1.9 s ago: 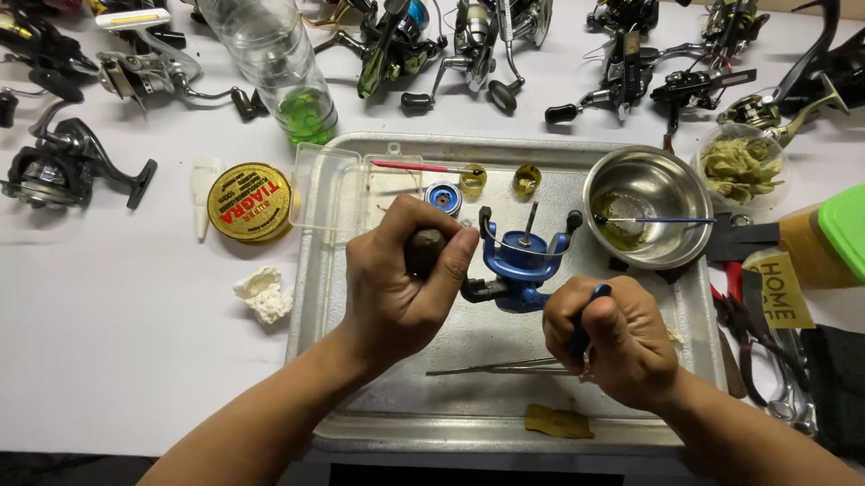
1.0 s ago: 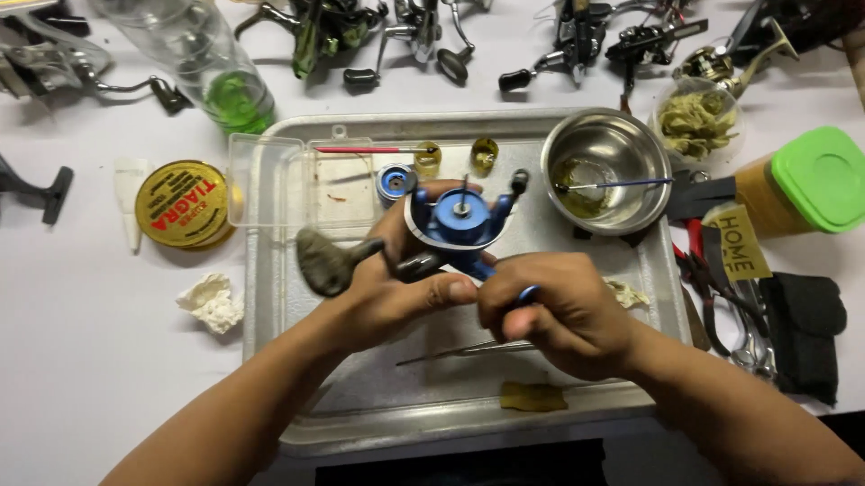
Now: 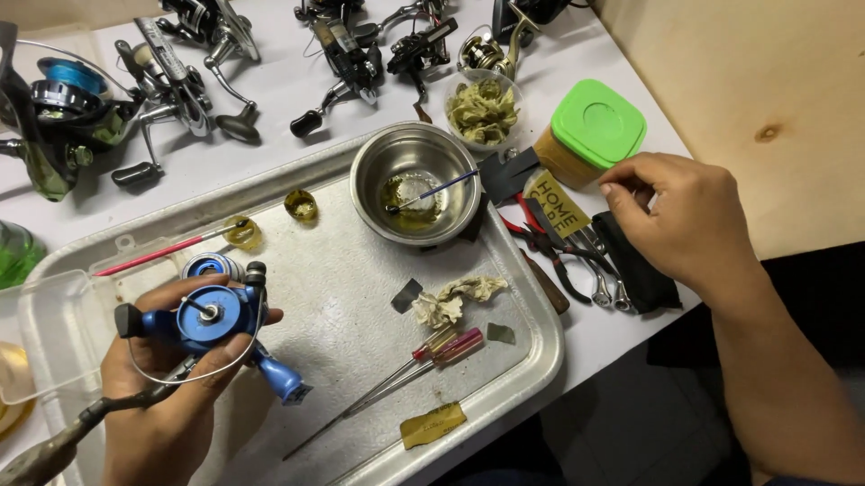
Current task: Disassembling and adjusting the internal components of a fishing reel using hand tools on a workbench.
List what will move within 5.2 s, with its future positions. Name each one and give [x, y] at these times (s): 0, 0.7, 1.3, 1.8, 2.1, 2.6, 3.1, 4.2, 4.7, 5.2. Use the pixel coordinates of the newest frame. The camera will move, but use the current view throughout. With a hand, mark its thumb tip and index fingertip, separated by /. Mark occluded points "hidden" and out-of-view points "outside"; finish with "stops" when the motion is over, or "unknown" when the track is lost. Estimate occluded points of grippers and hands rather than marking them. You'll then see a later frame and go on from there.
blue spinning fishing reel: [205, 331] [226, 333] [253, 343] [262, 351] [272, 376] [285, 388] [283, 393] [303, 416] [272, 358] [263, 354]
steel ring wrench: [589, 251] [586, 253] [625, 236] [510, 282] [453, 312] [401, 348] [396, 345] [372, 375] [588, 223] [568, 233]
left hand: [244, 342]/[219, 285] [268, 348]/[240, 289] [289, 361]/[265, 303] [288, 363]/[267, 301] [299, 390]/[287, 327] [306, 400]/[306, 345] [299, 399]/[307, 349] [326, 448]/[335, 381] [291, 372]/[288, 319] [284, 363]/[278, 315]
right hand: [610, 186]/[603, 182] [582, 235]/[583, 230] [625, 236]/[624, 232] [531, 288]/[519, 296] [490, 301]/[472, 298] [441, 326]/[438, 324] [426, 324]/[428, 323] [419, 331]/[419, 312] [601, 215]/[589, 203] [576, 223]/[577, 209]

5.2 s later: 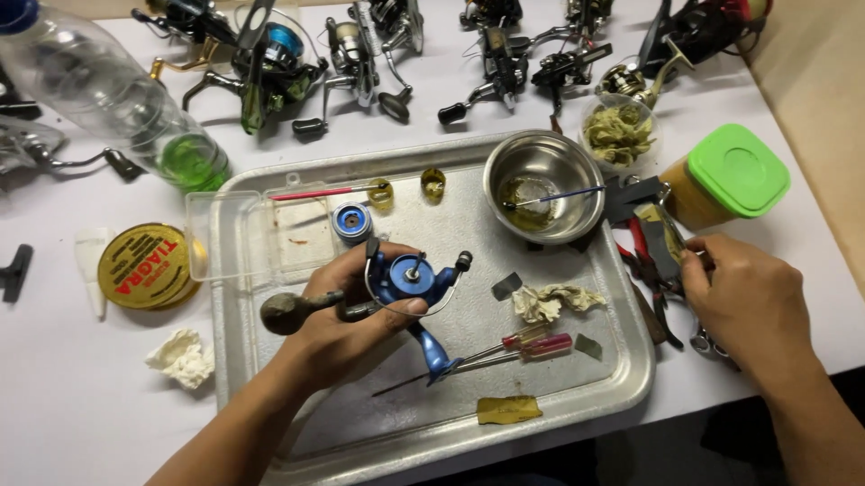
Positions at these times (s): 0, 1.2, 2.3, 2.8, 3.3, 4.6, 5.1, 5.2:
blue spinning fishing reel: [403, 290] [423, 246] [418, 266] [418, 269] [420, 264] [424, 254] stops
steel ring wrench: [687, 263] [664, 280] stops
left hand: [422, 302]/[419, 263] [394, 266]/[381, 269] [372, 251]/[362, 257] [371, 245]/[359, 257] [403, 275]/[393, 258] [374, 258]/[364, 256] [378, 263]/[363, 253] [377, 265]/[361, 256]
right hand: [690, 259]/[694, 246] [464, 306]/[470, 330] [457, 317]/[465, 341] [459, 318]/[467, 342] [486, 281]/[483, 309] [469, 301]/[474, 326] [465, 310]/[467, 329] [465, 308]/[467, 331]

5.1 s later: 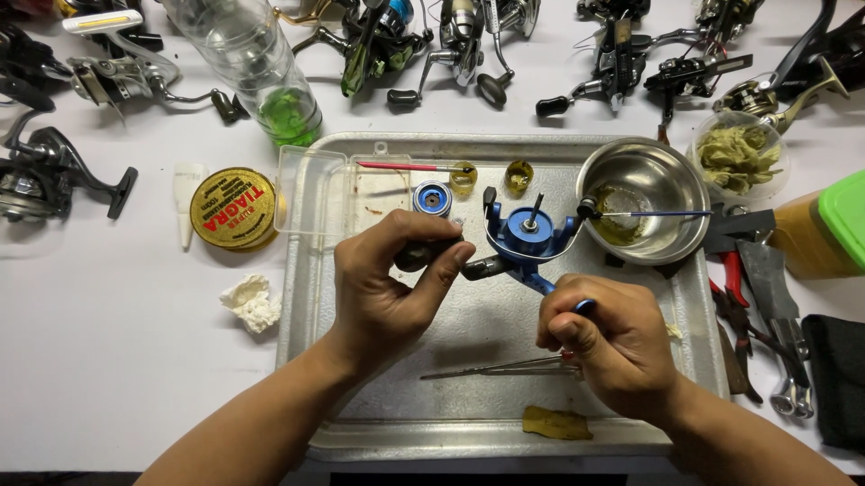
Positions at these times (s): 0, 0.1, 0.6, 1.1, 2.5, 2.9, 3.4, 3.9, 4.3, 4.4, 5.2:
blue spinning fishing reel: [523, 248] [523, 248] [514, 257] [514, 253] [504, 268] [516, 268] [524, 257] [528, 257] [518, 267] [513, 271] [504, 277]
left hand: [470, 250]/[457, 237] [468, 252]/[455, 240] [475, 254]/[452, 227] [479, 252]/[452, 284] [463, 237]/[442, 286] [470, 245]/[447, 276] [497, 273]/[480, 257] [490, 270]/[484, 261] [470, 253]/[460, 263] [464, 248]/[456, 260] [477, 281]/[455, 281]
right hand: [559, 319]/[547, 338] [560, 317]/[546, 339] [575, 314]/[558, 333] [565, 325]/[548, 344] [534, 349]/[532, 353] [538, 358]/[536, 352] [549, 340]/[542, 342] [550, 343]/[545, 345] [535, 364]/[531, 355] [535, 366]/[530, 356] [551, 368]/[546, 364]

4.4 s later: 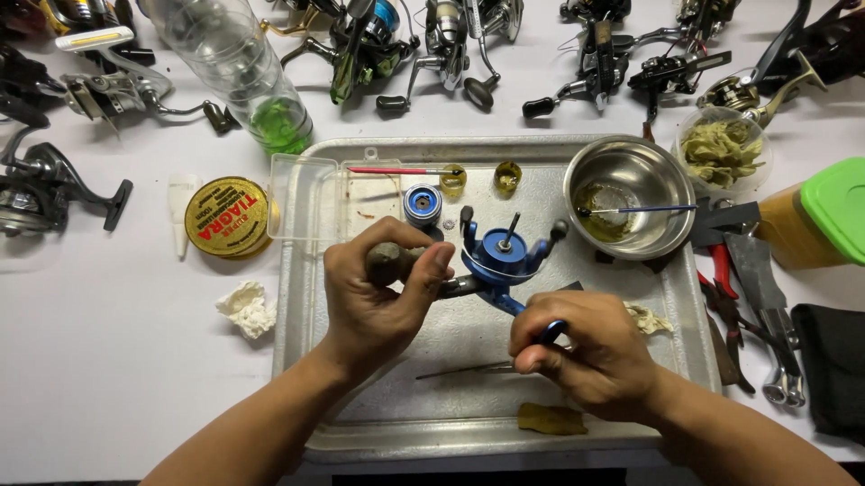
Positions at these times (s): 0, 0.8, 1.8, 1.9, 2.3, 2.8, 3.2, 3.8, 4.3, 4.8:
blue spinning fishing reel: [497, 270] [488, 276] [488, 278] [491, 279] [516, 261] [523, 290] [523, 301] [521, 298] [516, 295] [516, 293]
left hand: [449, 249]/[442, 261] [462, 281]/[442, 282] [436, 228]/[424, 254] [440, 230]/[425, 256] [504, 308]/[486, 234] [510, 321]/[501, 259] [496, 316]/[501, 259] [500, 316]/[501, 260] [495, 312]/[498, 261] [494, 315]/[491, 258]
right hand: [521, 362]/[518, 353] [535, 363]/[534, 360] [522, 364]/[520, 364] [524, 366]/[525, 362] [552, 360]/[542, 351] [524, 353]/[569, 239] [510, 355]/[591, 256] [514, 349]/[586, 242] [515, 344]/[573, 239] [521, 346]/[564, 225]

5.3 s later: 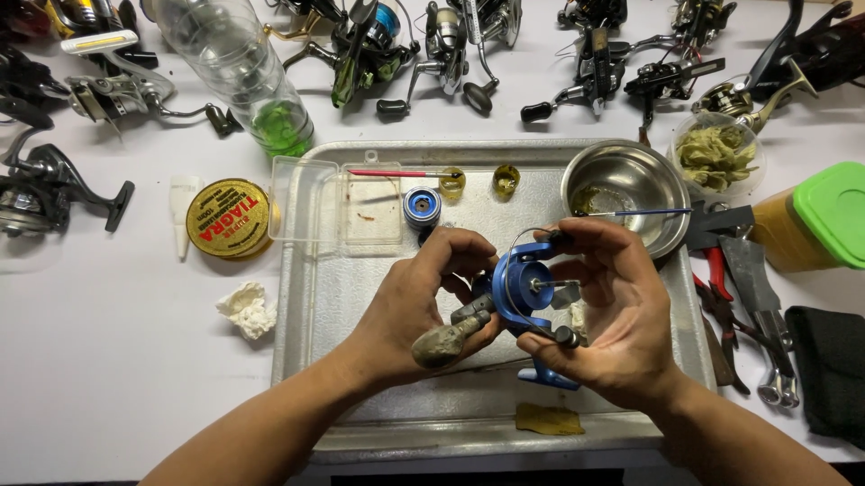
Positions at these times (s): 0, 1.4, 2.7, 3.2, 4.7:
left hand: [498, 320]/[489, 257] [501, 312]/[495, 249] [493, 311]/[488, 295] [492, 310]/[482, 292] [504, 345]/[506, 278]
right hand: [525, 344]/[562, 226] [577, 312]/[546, 209] [521, 328]/[529, 273] [529, 324]/[531, 274] [530, 324]/[544, 257]

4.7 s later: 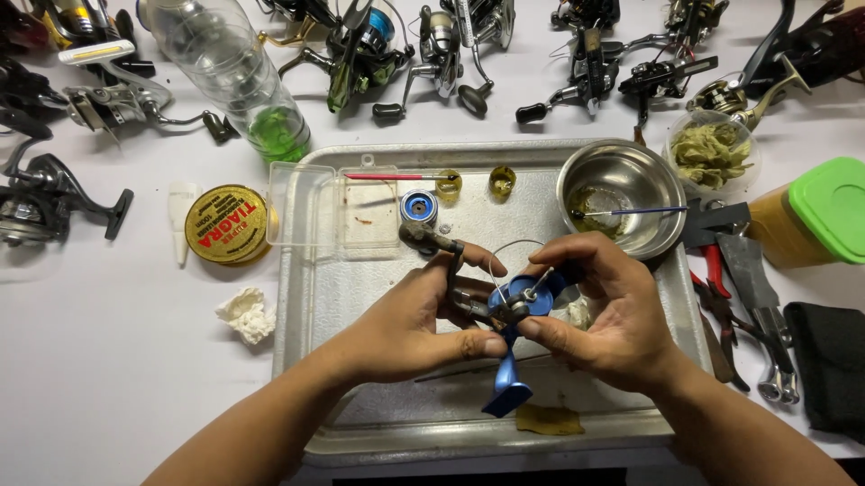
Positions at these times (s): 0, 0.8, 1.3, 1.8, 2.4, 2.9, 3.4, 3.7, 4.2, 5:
blue spinning fishing reel: [511, 308] [506, 308] [506, 308] [505, 307] [505, 306] [505, 305] [502, 304] [500, 300] [498, 297] [488, 300]
left hand: [500, 347]/[502, 281] [505, 339]/[490, 301] [505, 340]/[484, 304] [504, 339]/[485, 305] [503, 337]/[485, 304] [505, 337]/[486, 304] [503, 339]/[483, 286] [504, 340]/[490, 275] [496, 328]/[490, 279] [491, 318]/[456, 301]
right hand: [525, 326]/[539, 259] [523, 326]/[544, 261] [521, 326]/[541, 260] [517, 325]/[540, 258] [516, 324]/[539, 258] [518, 324]/[537, 260] [516, 324]/[536, 257] [514, 322]/[542, 248] [509, 313]/[525, 265] [503, 313]/[511, 272]

